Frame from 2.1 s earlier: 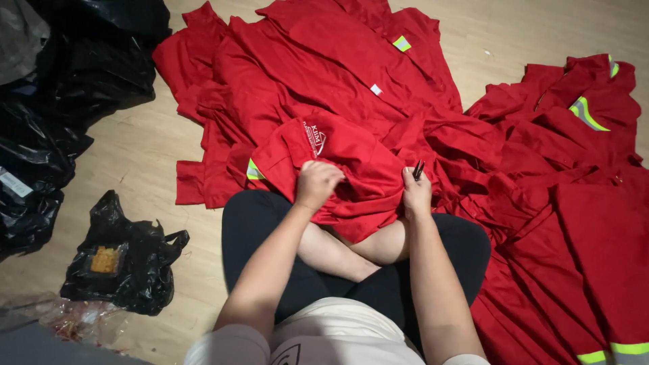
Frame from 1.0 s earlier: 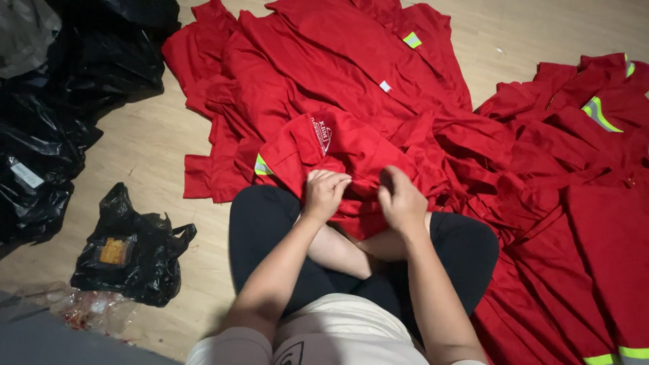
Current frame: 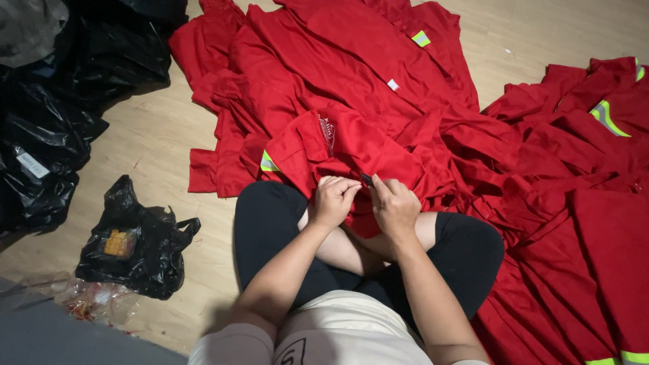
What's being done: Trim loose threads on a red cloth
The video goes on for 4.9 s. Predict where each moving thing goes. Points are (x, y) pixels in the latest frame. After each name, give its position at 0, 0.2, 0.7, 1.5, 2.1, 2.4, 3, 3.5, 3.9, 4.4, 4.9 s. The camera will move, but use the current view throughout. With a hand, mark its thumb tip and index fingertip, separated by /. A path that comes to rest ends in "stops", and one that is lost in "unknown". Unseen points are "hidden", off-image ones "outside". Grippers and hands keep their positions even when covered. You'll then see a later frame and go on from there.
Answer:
small black thread snips: (367, 180) (370, 180) (414, 187) (389, 193) (414, 187) stops
left hand: (359, 185)/(361, 186) (359, 187)/(361, 187) (365, 172)/(362, 173) (373, 182)/(366, 184) (302, 156)/(304, 147) (307, 163)/(306, 152) (286, 137)/(288, 135) (300, 140)/(274, 124) (386, 198)/(373, 179) (349, 168)/(350, 170) (338, 162)/(328, 143)
right hand: (372, 188)/(374, 179) (375, 186)/(376, 178) (414, 185)/(416, 175) (383, 189)/(387, 185) (409, 184)/(411, 184) stops

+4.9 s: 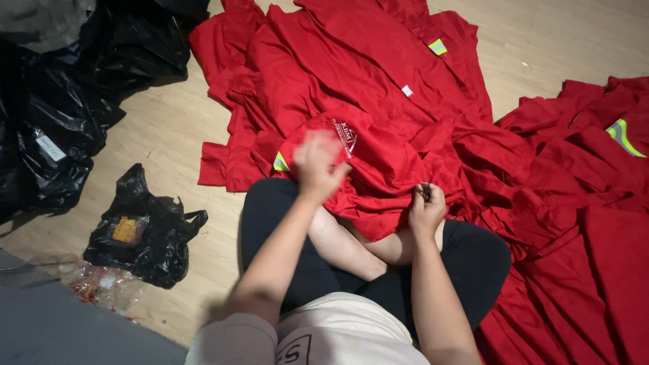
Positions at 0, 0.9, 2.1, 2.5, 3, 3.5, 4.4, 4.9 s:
red work garment with reflective stripes: (374, 167) (372, 173) (375, 176) stops
small black thread snips: (425, 192) (414, 189) (446, 182) (419, 197) (425, 181) (419, 187) (442, 186) (435, 189)
left hand: (350, 163)/(341, 144) (374, 140)/(376, 138) (370, 153)/(368, 155) (374, 142)/(375, 147) (368, 156)/(358, 155) (347, 166)/(344, 167) (391, 192)/(378, 146) (369, 159)/(371, 162)
right hand: (420, 186)/(422, 185) (403, 190)/(401, 180) (423, 180)/(429, 180) (406, 184)/(416, 181) (408, 182)/(409, 189) (397, 187)/(399, 188) (433, 184)/(420, 170) (414, 188)/(422, 185)

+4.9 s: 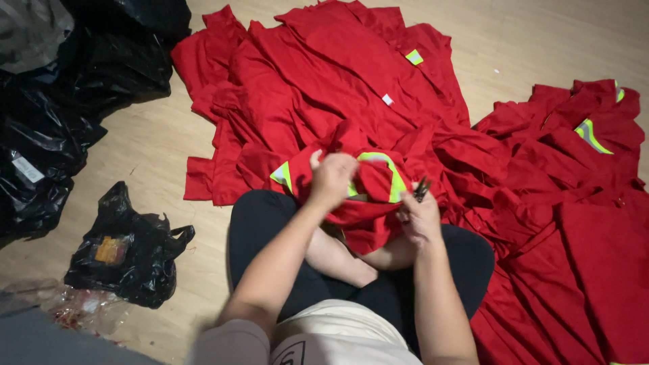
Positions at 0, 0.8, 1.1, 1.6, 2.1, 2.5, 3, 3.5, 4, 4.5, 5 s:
small black thread snips: (421, 190) (417, 178) (450, 178) (428, 181) (388, 201) (406, 196) (452, 175) (397, 195) (392, 189) (421, 188) (407, 191)
left hand: (356, 163)/(358, 166) (362, 194)/(359, 167) (324, 171)/(324, 162) (376, 197)/(381, 179) (367, 186)/(364, 187) (365, 166)/(367, 165) (346, 193)/(353, 161) (370, 166)/(374, 168) (352, 154)/(359, 162) (358, 167)/(364, 173) (377, 193)/(376, 193)
right hand: (401, 190)/(409, 187) (402, 181)/(404, 182) (436, 178)/(436, 189) (415, 181)/(409, 179) (372, 194)/(377, 190) (388, 185)/(390, 183) (424, 171)/(433, 172) (380, 185)/(386, 179) (391, 191)/(395, 189) (400, 194)/(403, 197) (390, 189)/(388, 189)

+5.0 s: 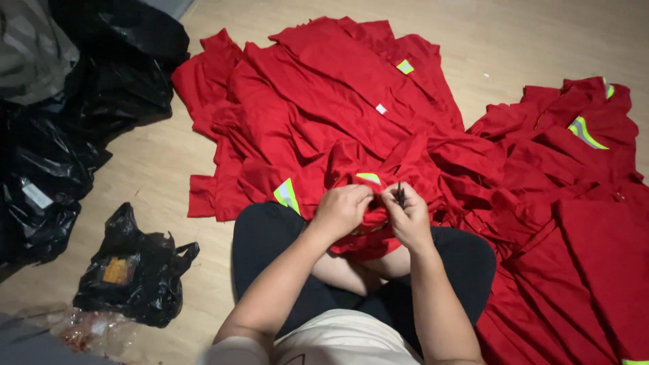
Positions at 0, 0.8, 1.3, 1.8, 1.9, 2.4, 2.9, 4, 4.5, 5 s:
small black thread snips: (401, 195) (409, 187) (412, 172) (398, 179) (407, 189) (378, 196) (442, 181) (419, 179) (391, 194) (421, 188)
left hand: (371, 199)/(371, 199) (345, 175)/(350, 169) (345, 208)/(351, 215) (366, 190)/(360, 185) (363, 185)/(356, 182) (358, 182)/(358, 174) (332, 193)/(337, 189) (355, 167)/(359, 166) (362, 173)/(365, 171) (359, 197)/(358, 186)
right hand: (384, 194)/(382, 194) (396, 193)/(396, 187) (399, 174)/(397, 172) (376, 179)/(381, 173) (392, 179)/(397, 173) (368, 203)/(373, 188) (420, 179)/(430, 178) (400, 175)/(404, 177) (375, 195)/(385, 190) (408, 186)/(408, 196)

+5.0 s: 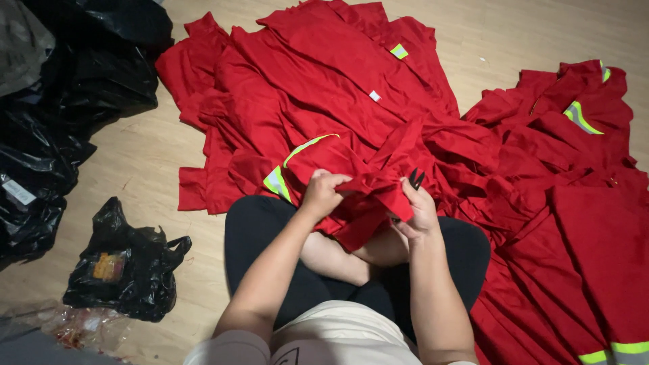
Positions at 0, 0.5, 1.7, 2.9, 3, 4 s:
small black thread snips: (416, 180) (428, 185) (389, 178) (427, 168) (431, 170) (441, 179)
left hand: (353, 190)/(352, 180) (340, 175)/(343, 175) (331, 175)/(335, 179) (346, 205)/(344, 198) (344, 203)/(342, 197) (334, 187)/(334, 192)
right hand: (402, 179)/(403, 189) (414, 175)/(416, 171) (375, 173)/(376, 172) (411, 163)/(412, 159) (415, 164)/(416, 159) (427, 181)/(429, 185)

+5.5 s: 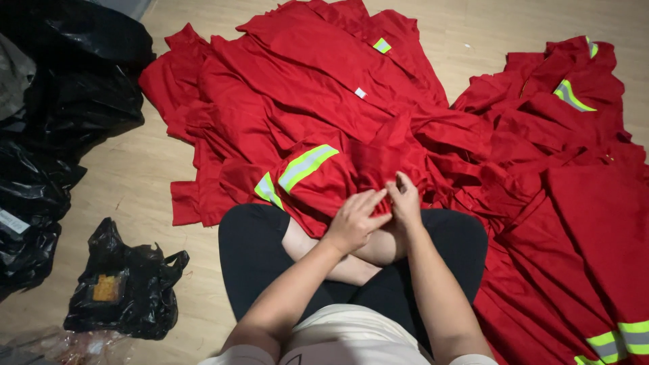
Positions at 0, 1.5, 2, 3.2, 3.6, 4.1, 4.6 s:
small black thread snips: (400, 184) (400, 179) (382, 194) (384, 196) (377, 183) (359, 189) (358, 187)
left hand: (380, 217)/(392, 216) (363, 178)/(368, 178) (366, 190)/(364, 181) (361, 196)/(363, 188) (350, 187)/(349, 178) stops
right hand: (389, 182)/(397, 171) (386, 173)/(388, 179) (370, 192)/(367, 174) (370, 188)/(369, 191) (371, 189)/(375, 170) (360, 196)/(363, 185) (362, 192)/(363, 185)

